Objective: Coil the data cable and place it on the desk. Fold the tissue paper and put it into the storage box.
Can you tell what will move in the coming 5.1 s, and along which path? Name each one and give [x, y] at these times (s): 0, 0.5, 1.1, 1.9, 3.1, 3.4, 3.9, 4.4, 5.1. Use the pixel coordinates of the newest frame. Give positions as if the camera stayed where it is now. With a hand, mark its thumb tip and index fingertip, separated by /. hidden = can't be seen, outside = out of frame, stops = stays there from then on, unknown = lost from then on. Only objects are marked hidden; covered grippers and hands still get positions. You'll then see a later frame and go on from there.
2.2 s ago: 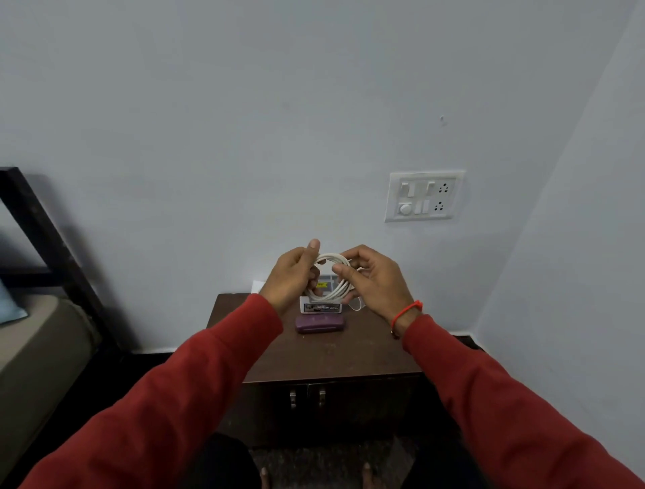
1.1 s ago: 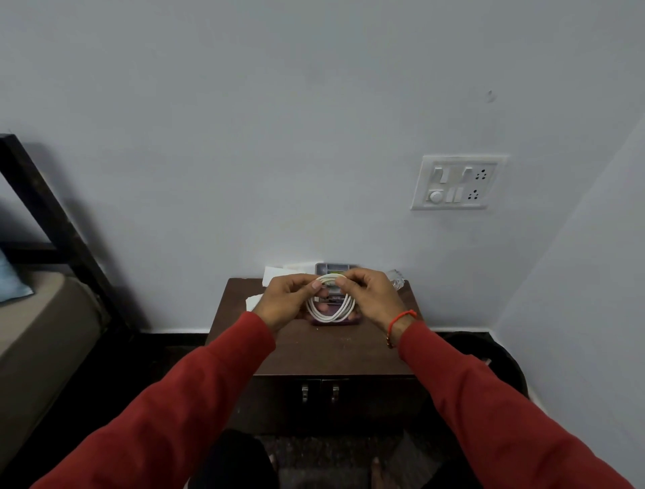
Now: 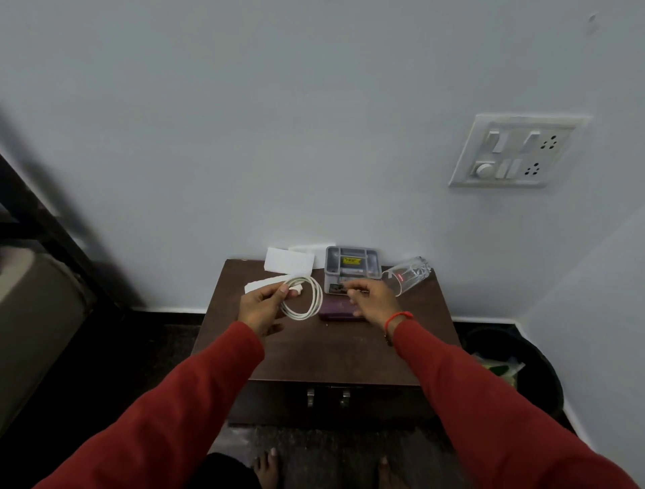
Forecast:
coiled white data cable: [301, 297] [302, 302] [310, 297] [327, 294] [286, 294] [286, 300] [288, 307] [279, 306] [253, 301]
purple glasses case: [341, 309] [340, 311] [339, 325] [344, 334] [344, 334] [334, 326] [331, 315] [329, 313] [343, 308]
folded white tissue: [270, 286] [270, 286] [270, 286] [270, 286] [270, 286] [270, 286] [270, 286] [270, 286] [269, 265]
left hand: [287, 286]/[294, 286] [288, 289]/[294, 288] [298, 282]/[303, 281] [308, 280]/[311, 273] [271, 294]/[273, 293] [273, 300]/[272, 301] [279, 307]/[278, 306] [267, 303]/[266, 304] [239, 301]/[238, 301]
right hand: [352, 291]/[345, 284] [347, 326]/[349, 299] [342, 279]/[335, 280] [332, 278]/[324, 267] [342, 303]/[334, 288] [341, 329]/[330, 307] [331, 318]/[333, 305] [324, 296]/[323, 293] [284, 280]/[280, 267]

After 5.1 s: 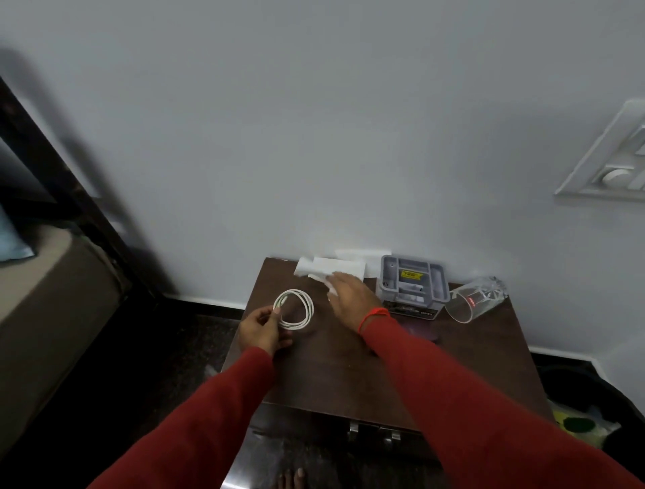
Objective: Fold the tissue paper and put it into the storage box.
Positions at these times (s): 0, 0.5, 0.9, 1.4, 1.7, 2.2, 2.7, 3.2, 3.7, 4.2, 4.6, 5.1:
coiled white data cable: [293, 310] [338, 305] stops
folded white tissue: [322, 279] [389, 250] [398, 242] [418, 250] [416, 263] [403, 275] [412, 283] [417, 274] [419, 318] [467, 385] [486, 378] [510, 311]
folded white tissue: [338, 267] [338, 267] [338, 267] [350, 272] [352, 272] [353, 270] [354, 268] [355, 266] [394, 288] [375, 278] [428, 330] [393, 308]
folded white tissue: [365, 260] [365, 260] [365, 260] [365, 260] [365, 260] [365, 260] [391, 251] [381, 229] [404, 278] [448, 319] [443, 335] [407, 341]
left hand: [279, 310]/[278, 310] [327, 300]/[323, 303] [331, 287]/[316, 295] [335, 267]/[339, 255] [345, 271]/[341, 261] [356, 273]/[358, 269] [356, 255]/[362, 249] [358, 251]/[353, 244] [392, 282]/[392, 280] [364, 290]/[346, 264] [408, 294]/[425, 303] [382, 301]/[376, 292]
right hand: [332, 292]/[328, 275] [391, 260]/[388, 251] [399, 253]/[400, 238] [421, 263]/[418, 244] [414, 265]/[411, 257] [401, 274]/[396, 271] [409, 280]/[405, 274] [411, 276]/[419, 267] [401, 289]/[402, 283] [429, 325]/[432, 300] [442, 308]/[445, 298] [483, 286]/[480, 284]

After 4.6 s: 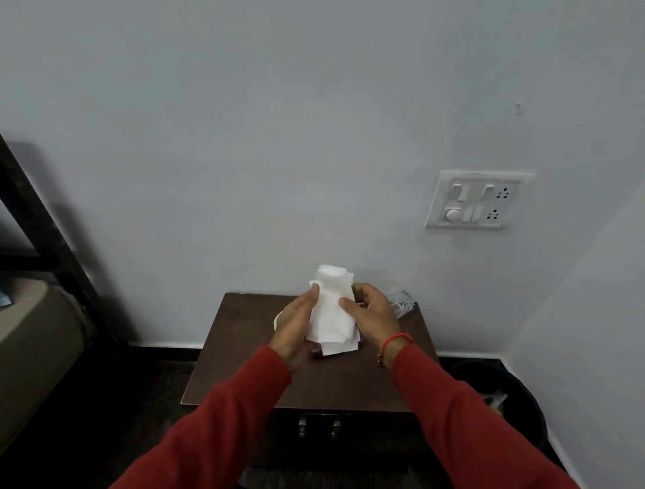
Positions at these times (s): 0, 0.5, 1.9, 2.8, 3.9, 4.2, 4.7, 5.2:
folded white tissue: [337, 311] [372, 293] [370, 301] [369, 304] [363, 297] stops
folded white tissue: [331, 311] [317, 308] [324, 317] [324, 320] [330, 314] [332, 305] [333, 294] [350, 268]
folded white tissue: [334, 308] [324, 323] [331, 323] [332, 327] [337, 322] [325, 304] [313, 291] [317, 301]
left hand: [318, 290]/[332, 298] [310, 305]/[307, 301] [319, 312]/[318, 308] [320, 316]/[320, 310] [324, 310]/[324, 306] [327, 302]/[324, 300] [326, 294]/[321, 292] [321, 298]/[317, 299]
right hand: [341, 299]/[343, 292] [377, 289]/[375, 287] [366, 288]/[363, 285] [366, 294]/[359, 291] [362, 289]/[364, 284] [335, 278]/[342, 282] [332, 284]/[331, 281] [345, 260]/[347, 256]

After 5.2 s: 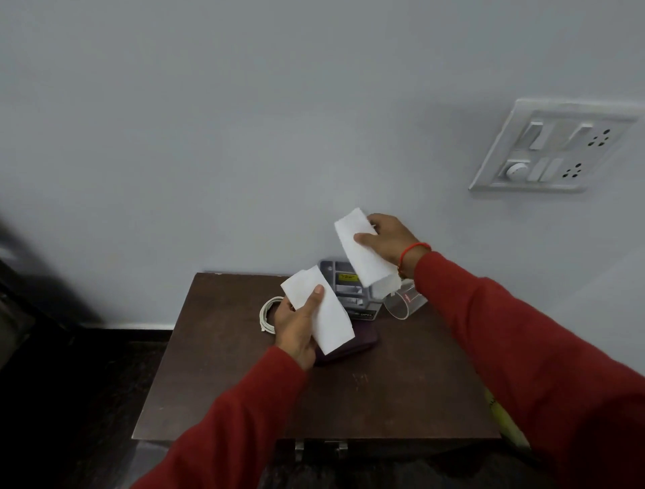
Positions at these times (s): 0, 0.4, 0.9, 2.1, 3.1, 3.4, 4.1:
folded white tissue: [363, 247] [349, 262] [343, 265] [348, 255] [344, 266] [345, 265] [346, 257]
folded white tissue: [319, 310] [321, 319] [320, 327] [317, 321] stops
left hand: [323, 291]/[317, 289] [327, 300]/[319, 292] [326, 309]/[319, 301] [322, 302]/[316, 296] [327, 306]/[318, 300] stops
right hand: [356, 236]/[359, 229] [362, 248]/[356, 250] [351, 255]/[338, 251] [359, 239]/[353, 235] [345, 277]/[341, 238] [354, 270]/[345, 257] [354, 266]/[354, 254]

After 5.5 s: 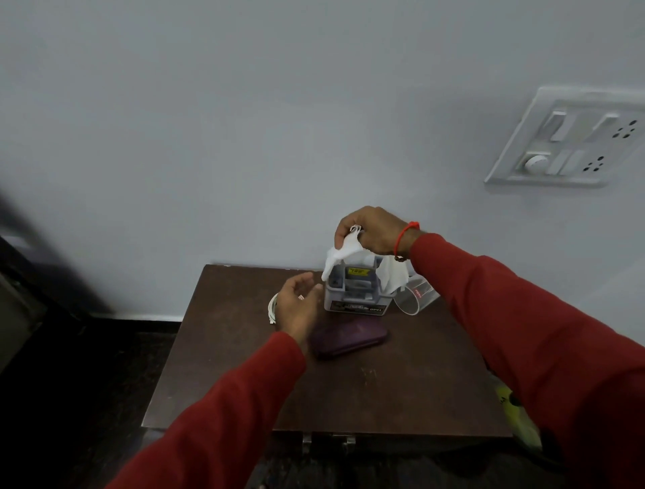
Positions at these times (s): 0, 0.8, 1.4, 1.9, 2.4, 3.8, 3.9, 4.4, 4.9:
purple glasses case: [350, 338] [350, 338] [350, 338] [350, 338] [350, 338] [383, 334] [382, 334] [365, 332] [365, 332]
clear drinking glass: [417, 294] [417, 294] [417, 294] [417, 294] [417, 294] [431, 282] [433, 285] stops
folded white tissue: [342, 252] [345, 260] [338, 263] [335, 274] stops
left hand: [320, 288]/[311, 278] [349, 284]/[344, 274] [345, 290]/[331, 273] [343, 294]/[332, 277] [348, 328]/[328, 296] [399, 341]/[401, 321] [400, 342]/[400, 323] [332, 323]/[319, 297] [333, 318]/[332, 298]
right hand: [366, 239]/[339, 245] [357, 248]/[345, 252] [348, 251]/[335, 252] [344, 261]/[336, 261] [393, 255]/[376, 246] [415, 289]/[439, 264] [416, 291]/[442, 269] [405, 301]/[414, 285] [376, 296]/[382, 287]

